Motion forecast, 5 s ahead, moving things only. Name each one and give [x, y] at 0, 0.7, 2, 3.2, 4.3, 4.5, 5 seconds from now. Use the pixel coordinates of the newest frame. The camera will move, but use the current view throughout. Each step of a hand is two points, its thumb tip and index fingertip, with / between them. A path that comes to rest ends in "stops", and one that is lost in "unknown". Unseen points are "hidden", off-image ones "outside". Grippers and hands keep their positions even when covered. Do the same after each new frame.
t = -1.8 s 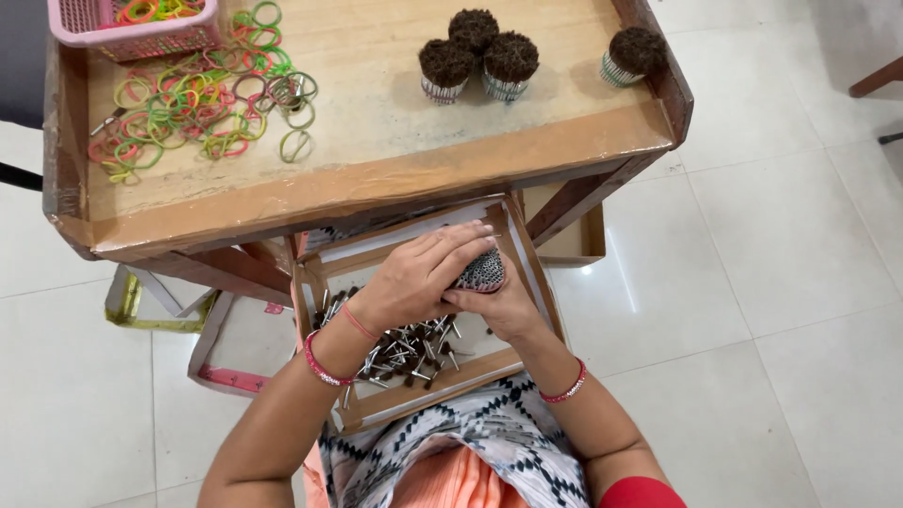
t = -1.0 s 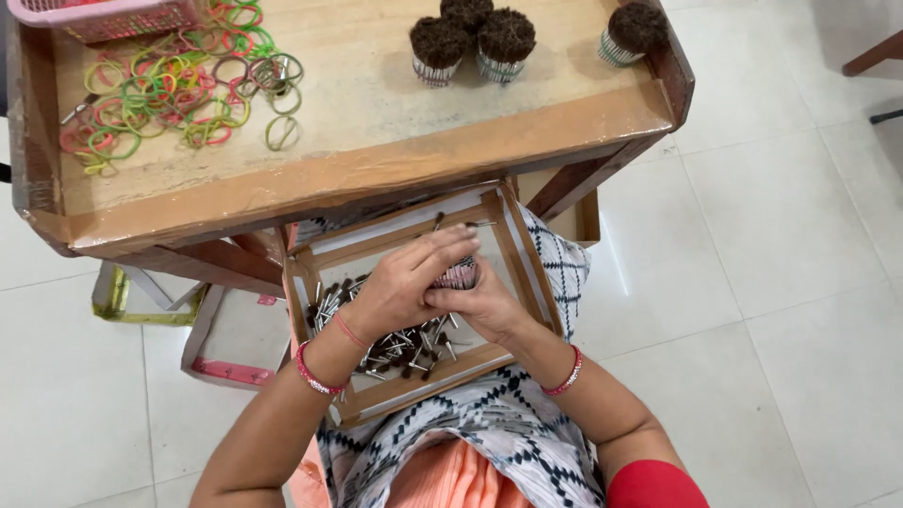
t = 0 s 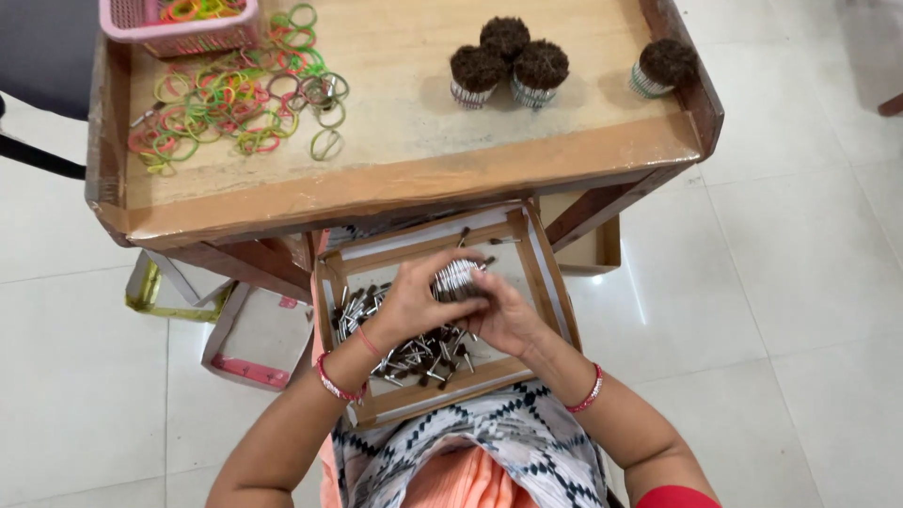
brush head bundle with pink rubber band: [457, 281] [456, 187] [428, 105] [418, 103] [438, 124] [429, 117] [426, 119]
single metal-stemmed brush head: hidden hidden [473, 135] [497, 138] [452, 127] hidden hidden
single metal-stemmed brush head: hidden hidden [445, 156] [445, 156] [445, 156] [445, 156] [485, 113]
left hand: [482, 305]/[482, 258] [444, 173]/[454, 161] [452, 117]/[440, 83] [441, 123]/[445, 84] [446, 104]/[446, 106] [449, 106]/[446, 99] [448, 114]/[443, 110]
right hand: [479, 272]/[458, 269] [453, 220]/[464, 164] [487, 116]/[486, 89] [494, 143]/[490, 130] [450, 135]/[454, 119] [449, 156]/[453, 135] [467, 138]/[464, 123]

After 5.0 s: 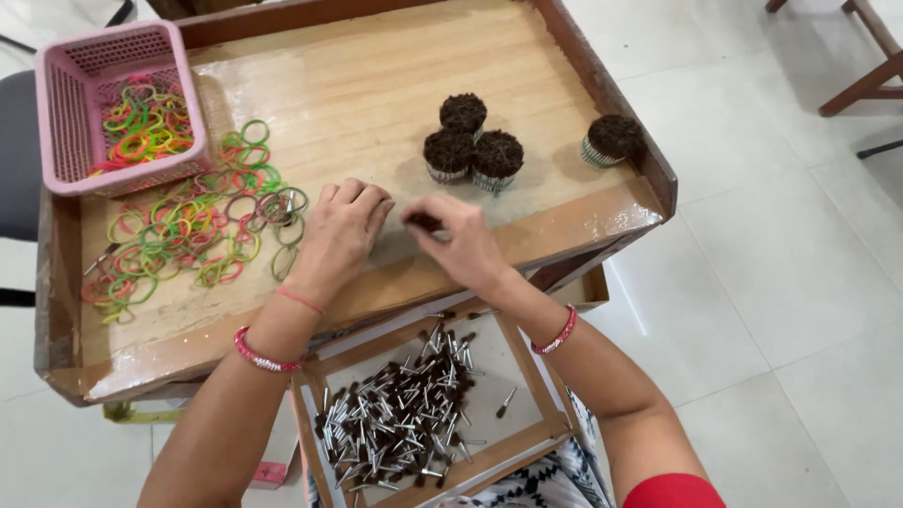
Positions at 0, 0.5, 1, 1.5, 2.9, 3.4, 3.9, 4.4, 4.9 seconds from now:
brush head bundle with pink rubber band: [371, 212] [380, 210] [377, 209] [378, 222] [439, 199] [408, 197] stops
single metal-stemmed brush head: [416, 220] [390, 209] hidden hidden hidden hidden hidden hidden hidden
few stray brush heads: [286, 205] [286, 205] [286, 205] [286, 205] [286, 205] [282, 200] [287, 189] [348, 339] hidden
left hand: [390, 206]/[387, 202] [385, 197]/[385, 196] [403, 218]/[390, 185] [406, 231]/[404, 199] [452, 214]/[446, 175] [268, 218]/[273, 203] [296, 195]/[284, 189] [393, 312]/[394, 298] [305, 398]/[305, 386]
right hand: [413, 229]/[407, 215] [400, 215]/[400, 205] [418, 208]/[431, 172] [439, 223]/[436, 202] unknown

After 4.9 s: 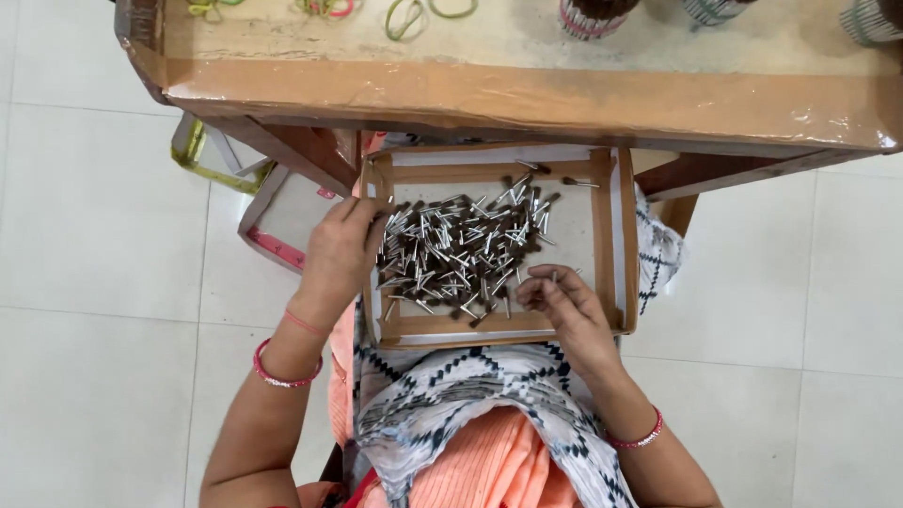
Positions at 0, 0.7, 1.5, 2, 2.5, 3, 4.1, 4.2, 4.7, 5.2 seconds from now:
small bunch of metal-stemmed brush heads: hidden [499, 284] [523, 288] [511, 295] [497, 282] [495, 275] [517, 258] [518, 259] [492, 273] [504, 272]
left hand: [390, 222]/[393, 210] [415, 224]/[420, 209] [437, 247]/[454, 228] [454, 268]/[467, 256] [482, 294]/[511, 263] [498, 251]/[506, 232] [503, 278]/[497, 259] [497, 276]/[494, 259] [502, 245]/[509, 222] [498, 256]/[501, 243]
right hand: [544, 284]/[529, 274] [518, 274]/[493, 279] [521, 282]/[508, 280] [519, 278]/[495, 280] [513, 263]/[498, 253] [491, 277]/[479, 262] [531, 244]/[519, 228] [531, 244]/[518, 229] [483, 279]/[473, 274] [507, 263]/[487, 249]

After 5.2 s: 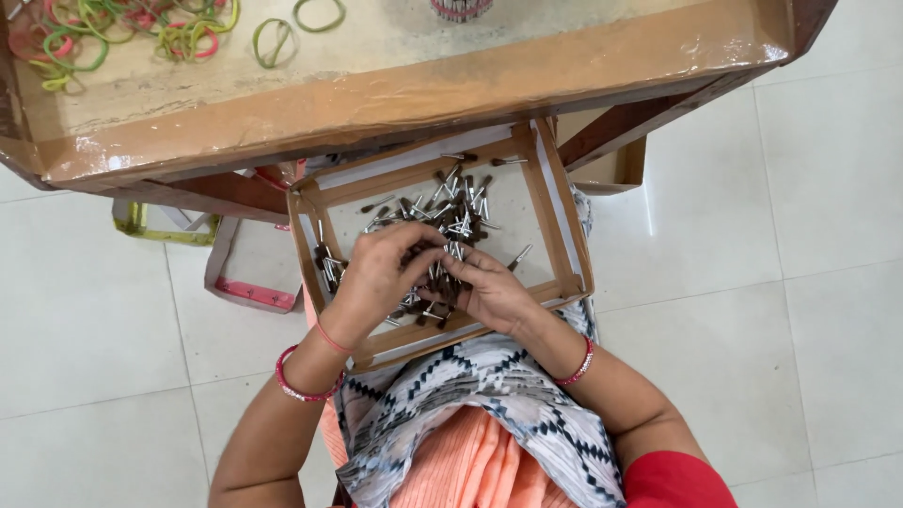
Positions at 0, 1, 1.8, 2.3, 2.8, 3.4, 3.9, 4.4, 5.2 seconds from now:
small bunch of metal-stemmed brush heads: [453, 264] [468, 269] [482, 262] [473, 255] [477, 262] [495, 261] [478, 264] [476, 248] [478, 256]
left hand: [434, 251]/[436, 238] [378, 228]/[378, 213] [406, 240]/[407, 225] [429, 278]/[423, 257] [452, 259]/[455, 240] [444, 217]/[440, 193] [454, 244]/[461, 218] [448, 276]/[454, 260] [458, 280]/[465, 248]
right hand: [452, 255]/[432, 245] [457, 268]/[468, 283] [472, 258]/[462, 263] [462, 245]/[455, 254] [467, 257]/[451, 257] [486, 248]/[472, 257] [478, 245]/[455, 254] [471, 237]/[455, 239] [474, 249]/[460, 244]

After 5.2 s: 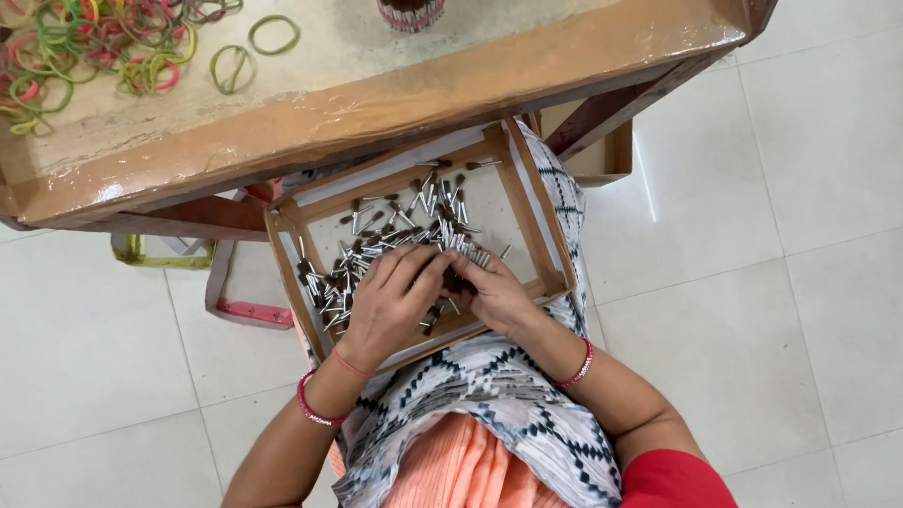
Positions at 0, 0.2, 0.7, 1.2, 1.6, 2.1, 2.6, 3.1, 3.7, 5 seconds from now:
small bunch of metal-stemmed brush heads: [464, 261] [466, 258] [451, 274] [452, 276] [467, 267] [474, 265] [456, 263] [466, 257] [483, 262] [511, 248]
left hand: [441, 286]/[443, 255] [454, 301]/[441, 246] [444, 265]/[453, 237] [438, 263]/[447, 250] [418, 275]/[420, 254] [365, 218]/[365, 200] [405, 265]/[404, 251] [430, 250]/[427, 232] [456, 244]/[459, 224] [439, 201]/[453, 191]
right hand: [459, 254]/[445, 250] [461, 252]/[446, 250] [436, 279]/[430, 275] [437, 285]/[429, 287] [457, 264]/[446, 267] [463, 259]/[453, 265] [446, 264]/[437, 262] [458, 252]/[444, 249] [482, 241]/[462, 245] [501, 246]/[491, 243]

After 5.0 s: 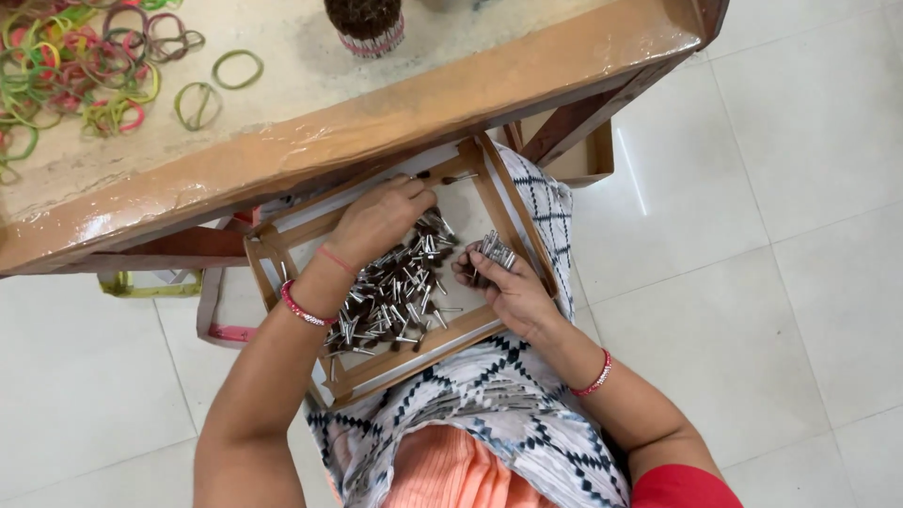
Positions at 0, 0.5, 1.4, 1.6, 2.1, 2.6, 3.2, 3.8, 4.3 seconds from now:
small bunch of metal-stemmed brush heads: [488, 257] [480, 258] [489, 241] [479, 250] [459, 283] [430, 295] [461, 282] [446, 286] [432, 291]
left hand: [412, 216]/[425, 205] [426, 226]/[428, 203] [452, 227]/[452, 204] [463, 279]/[465, 221] [415, 306]/[409, 262] [351, 292]/[348, 279] [380, 261]/[386, 239] [422, 328]/[411, 296] [396, 291]/[396, 275]
right hand: [478, 256]/[468, 254] [472, 254]/[464, 251] [484, 238]/[471, 234] [469, 247]/[454, 244] [446, 282]/[443, 292] [419, 286]/[417, 301] [447, 281]/[436, 280] [433, 285]/[420, 279] [422, 298]/[410, 297]

